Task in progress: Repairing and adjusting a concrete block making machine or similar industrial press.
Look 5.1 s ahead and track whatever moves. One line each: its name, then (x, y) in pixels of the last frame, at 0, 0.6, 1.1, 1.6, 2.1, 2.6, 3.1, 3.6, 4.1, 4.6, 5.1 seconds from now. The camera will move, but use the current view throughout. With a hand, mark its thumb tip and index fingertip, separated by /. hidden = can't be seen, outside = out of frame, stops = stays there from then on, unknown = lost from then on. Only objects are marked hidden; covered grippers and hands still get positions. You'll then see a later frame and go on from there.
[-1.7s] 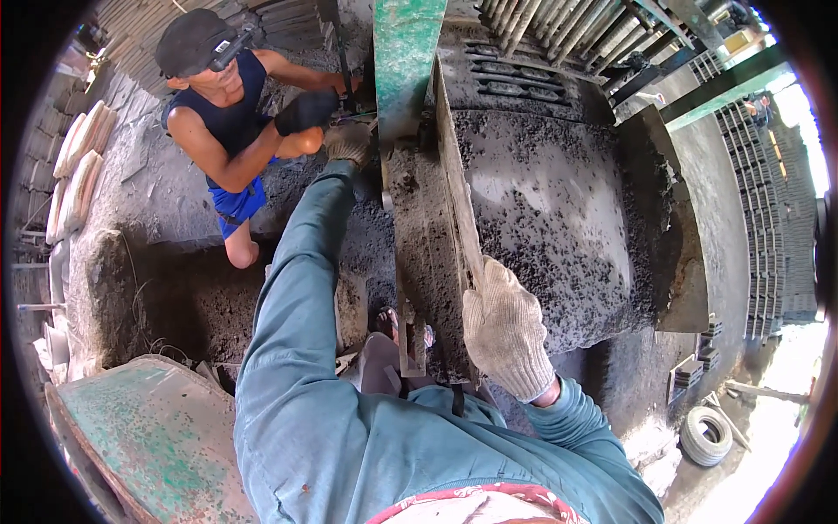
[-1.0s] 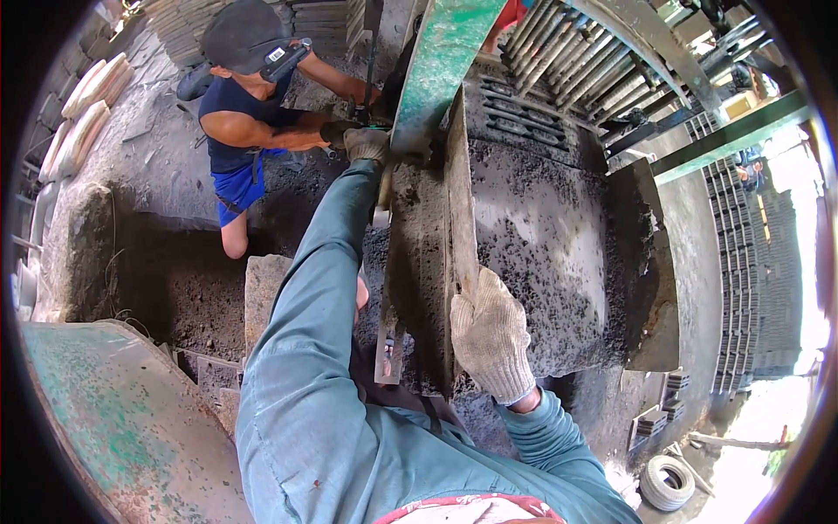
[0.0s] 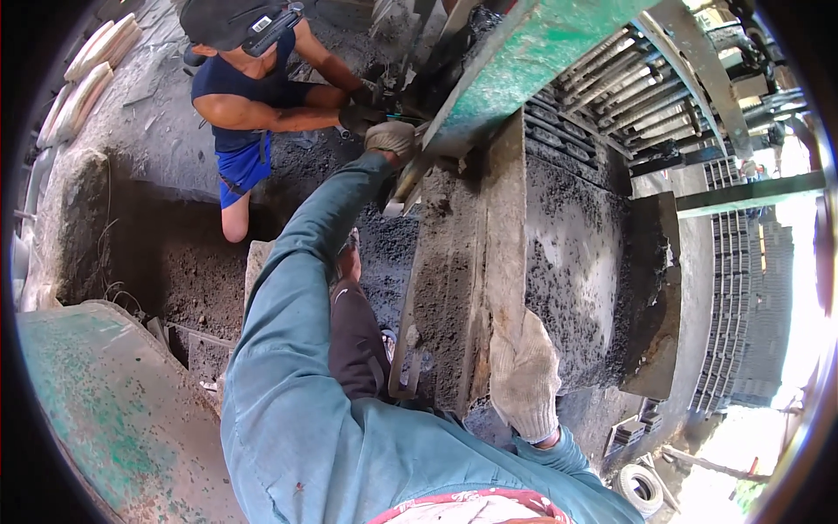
silver double-ended ring wrench: (420, 128) (417, 131) (403, 128) (390, 125) (379, 128) (377, 129) (374, 129) (373, 130) (372, 130) (370, 128) (308, 110)
left hand: (414, 146)/(404, 141) (400, 145)/(398, 143) (408, 129)/(387, 126) (392, 135)/(384, 137) (384, 141)/(366, 139) (383, 140)/(366, 142) (382, 142)/(364, 141) (379, 143)/(363, 144) (383, 145)/(362, 148) (382, 142)/(358, 145) (345, 133)/(328, 139)
right hand: (501, 341)/(516, 314) (505, 344)/(519, 311) (493, 335)/(508, 313) (494, 331)/(508, 318) (491, 329)/(506, 321) (491, 328)/(505, 316) (490, 328)/(504, 318) (486, 328)/(504, 316) (488, 324)/(503, 317) (487, 321)/(503, 316) (481, 323)/(495, 316)

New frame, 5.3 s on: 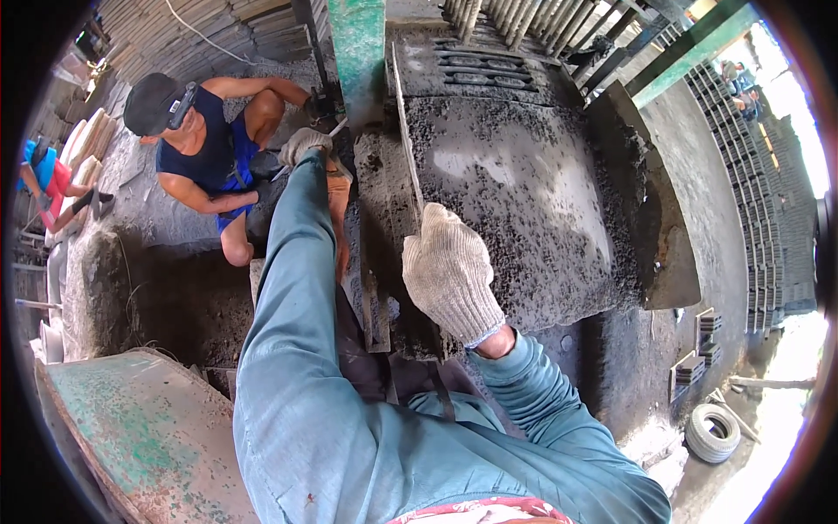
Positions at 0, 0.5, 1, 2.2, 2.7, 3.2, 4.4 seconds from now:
silver double-ended ring wrench: (329, 135) (332, 131) hidden (311, 250) (311, 250) (311, 250) (321, 261)
left hand: (323, 141)/(313, 147) (336, 126)/(317, 136) outside (350, 177)/(354, 183) (390, 110)/(391, 110) (381, 122)/(384, 123) (344, 275)/(343, 278)
right hand: (418, 240)/(433, 230) (421, 232)/(435, 229) (419, 228)/(431, 221) (422, 251)/(457, 222) (460, 264)/(475, 241) (465, 274)/(472, 246) (473, 257)/(508, 239)

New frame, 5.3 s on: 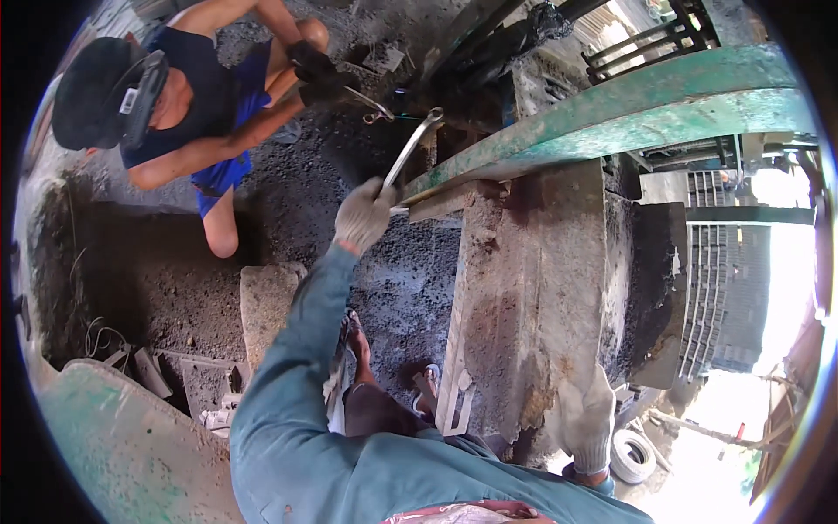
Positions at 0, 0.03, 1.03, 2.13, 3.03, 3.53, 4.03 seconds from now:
silver double-ended ring wrench: (407, 152) (411, 144) (371, 136) (422, 153) hidden hidden hidden
left hand: (387, 195)/(385, 200) (390, 184)/(386, 188) (419, 130)/(428, 133) (424, 143)/(434, 132) (461, 119)/(463, 117) (467, 132)/(463, 130) (464, 131)/(459, 132)

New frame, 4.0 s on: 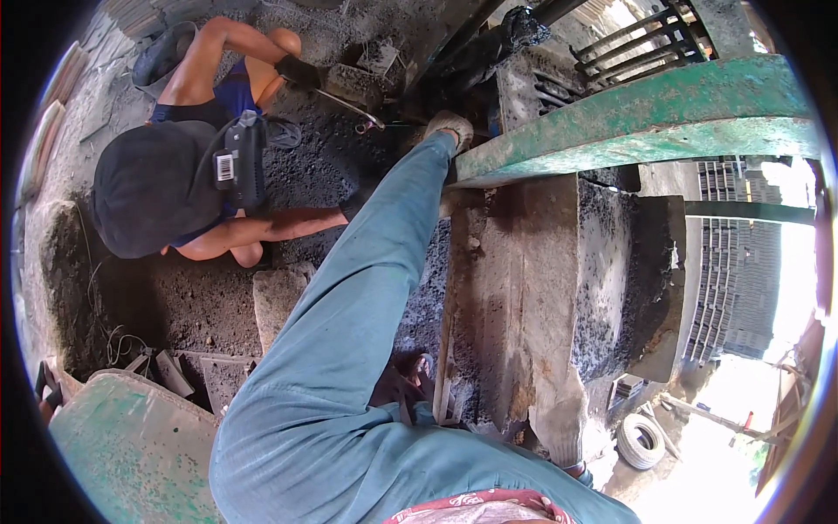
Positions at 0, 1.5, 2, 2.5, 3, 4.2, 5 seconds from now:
left hand: (463, 133)/(459, 133) (466, 119)/(459, 122) (473, 124)/(469, 126) (463, 120)/(457, 123) (462, 113)/(451, 119) (461, 120)/(455, 120) (461, 121)/(455, 124)

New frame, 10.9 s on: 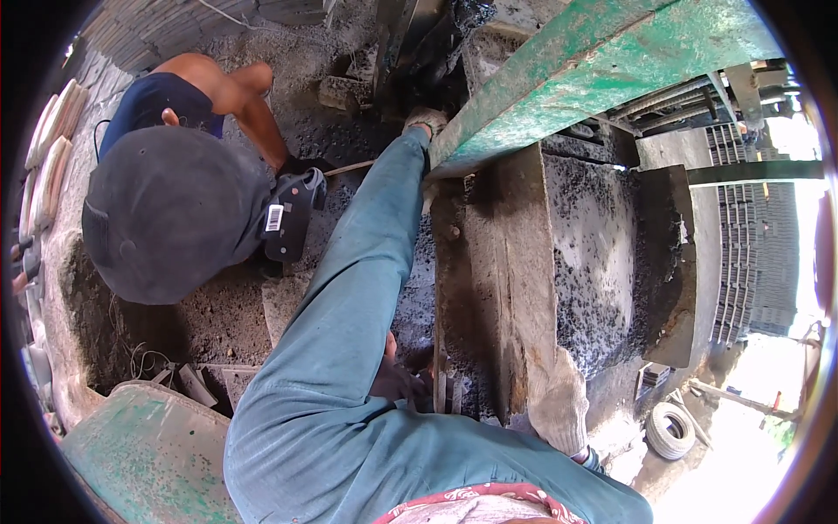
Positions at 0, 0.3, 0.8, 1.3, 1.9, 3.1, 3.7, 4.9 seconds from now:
left hand: (451, 109)/(439, 116) (419, 104)/(409, 110) (436, 108)/(426, 114) (433, 110)/(426, 114) (437, 110)/(429, 113) (432, 111)/(427, 117) (440, 102)/(427, 116) (437, 131)/(432, 131)

